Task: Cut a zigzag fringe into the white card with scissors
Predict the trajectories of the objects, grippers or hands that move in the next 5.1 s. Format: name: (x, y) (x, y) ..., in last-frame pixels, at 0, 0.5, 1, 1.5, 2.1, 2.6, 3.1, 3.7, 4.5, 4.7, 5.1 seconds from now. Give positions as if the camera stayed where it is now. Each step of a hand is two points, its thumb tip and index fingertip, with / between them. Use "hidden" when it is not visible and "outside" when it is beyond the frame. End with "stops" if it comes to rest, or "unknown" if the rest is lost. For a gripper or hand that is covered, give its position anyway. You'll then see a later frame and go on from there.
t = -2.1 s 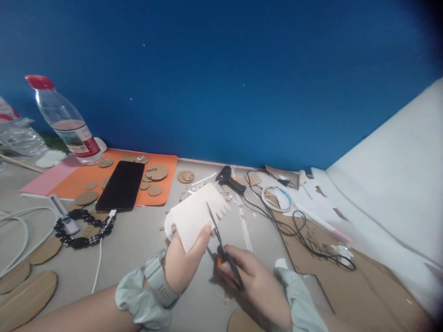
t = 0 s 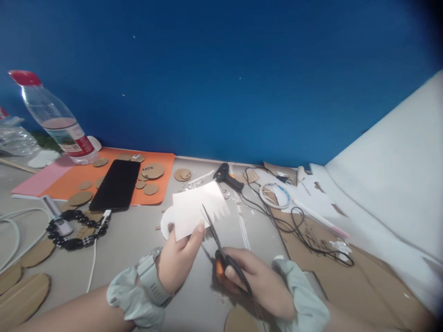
left hand: (203, 222)/(208, 226) (203, 222)/(207, 225) (203, 222)/(208, 228) (206, 221)/(209, 236) (206, 220)/(208, 231) (203, 218)/(206, 224) (200, 217)/(203, 217) (204, 220)/(208, 220) (207, 223)/(211, 218) (208, 223)/(211, 213) (206, 223)/(209, 210)
right hand: (225, 263)/(230, 279) (222, 264)/(229, 279) (221, 263)/(232, 278) (217, 261)/(232, 276) (216, 259)/(232, 276) (214, 258)/(230, 274) (219, 268)/(219, 279) (224, 260)/(217, 274) (222, 261)/(219, 275) (220, 261)/(224, 275) (218, 259)/(226, 274)

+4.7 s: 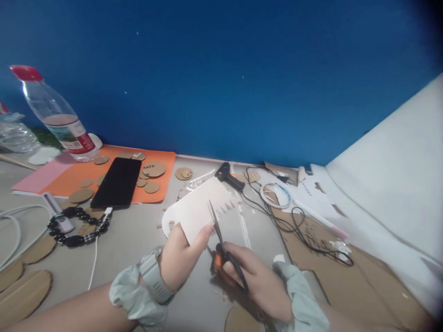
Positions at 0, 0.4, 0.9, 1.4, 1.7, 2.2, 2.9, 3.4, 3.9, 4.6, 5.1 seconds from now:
white card with zigzag fringe: (200, 208) (200, 210) (199, 210) (199, 209) (198, 208) (201, 205) (177, 193) (173, 192) (155, 176) (162, 177) (164, 178)
black and orange scissors: (221, 243) (222, 244) (221, 243) (221, 243) (221, 243) (221, 246) (243, 223) (218, 209) (205, 211) (210, 212) (210, 208)
left hand: (210, 223)/(213, 213) (208, 223)/(211, 210) (210, 222)/(211, 209) (209, 222)/(211, 212) (208, 221)/(211, 214) (206, 220)/(208, 219) (183, 207)/(186, 216) (181, 203)/(183, 211) (166, 184)/(169, 197) (171, 187)/(175, 194) unknown
right hand: (223, 260)/(226, 275) (220, 259)/(228, 274) (217, 256)/(231, 272) (216, 256)/(229, 271) (216, 256)/(228, 273) (225, 271)/(215, 272) (228, 238)/(233, 238) (221, 213)/(216, 210) (213, 210)/(207, 206) (220, 210)/(213, 207) (219, 209)/(214, 206)

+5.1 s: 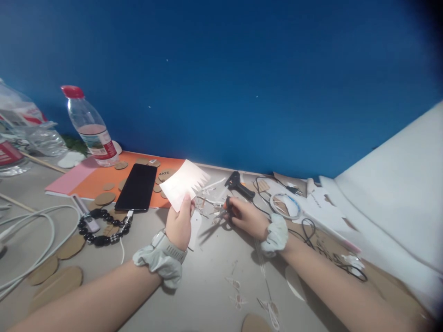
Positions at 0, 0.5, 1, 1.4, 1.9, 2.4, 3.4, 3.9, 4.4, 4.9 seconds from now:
white card with zigzag fringe: (183, 185) (185, 185) (187, 186) (213, 199) (220, 212) (223, 221) (232, 228) stops
black and orange scissors: (223, 215) (223, 210) (256, 226) (270, 236) (274, 239) (251, 263) stops
right hand: (231, 216)/(227, 213) (231, 216)/(226, 212) (255, 238)/(255, 234) (273, 252)/(273, 248) (271, 244)/(257, 248) (258, 281)/(239, 288) (252, 281)/(243, 289) (256, 276)/(253, 293) (254, 274)/(262, 292) (249, 272)/(260, 290)

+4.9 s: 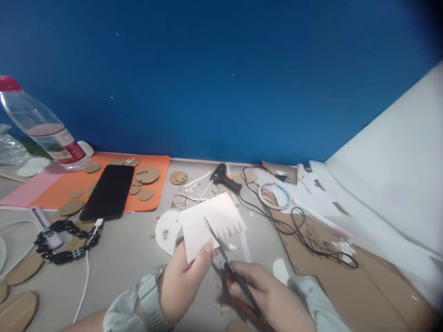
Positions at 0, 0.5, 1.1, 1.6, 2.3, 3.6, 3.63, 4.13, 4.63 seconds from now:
left hand: (207, 241)/(212, 245) (202, 234)/(205, 251) (202, 238)/(206, 248) (203, 235)/(207, 237) (208, 235)/(209, 221) (211, 237)/(214, 226) stops
right hand: (223, 279)/(239, 295) (225, 280)/(223, 282) (223, 275)/(231, 294) (224, 282)/(231, 295) (228, 278)/(222, 295) (224, 274)/(230, 293) (224, 275)/(231, 293) (220, 272)/(226, 289) (219, 274)/(224, 290)

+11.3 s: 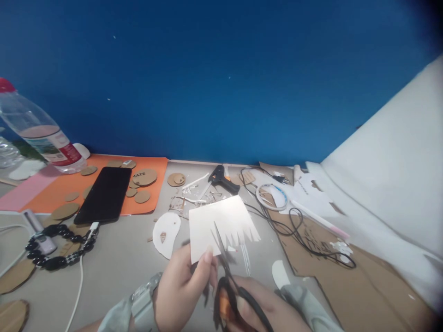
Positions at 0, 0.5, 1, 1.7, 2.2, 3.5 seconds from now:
white card with zigzag fringe: (220, 226) (220, 226) (218, 224) (217, 223) (216, 223) (211, 219)
left hand: (209, 249)/(211, 280) (210, 248)/(211, 280) (210, 245)/(210, 278) (207, 243)/(207, 277) (205, 241)/(206, 272) (212, 244)/(209, 264)

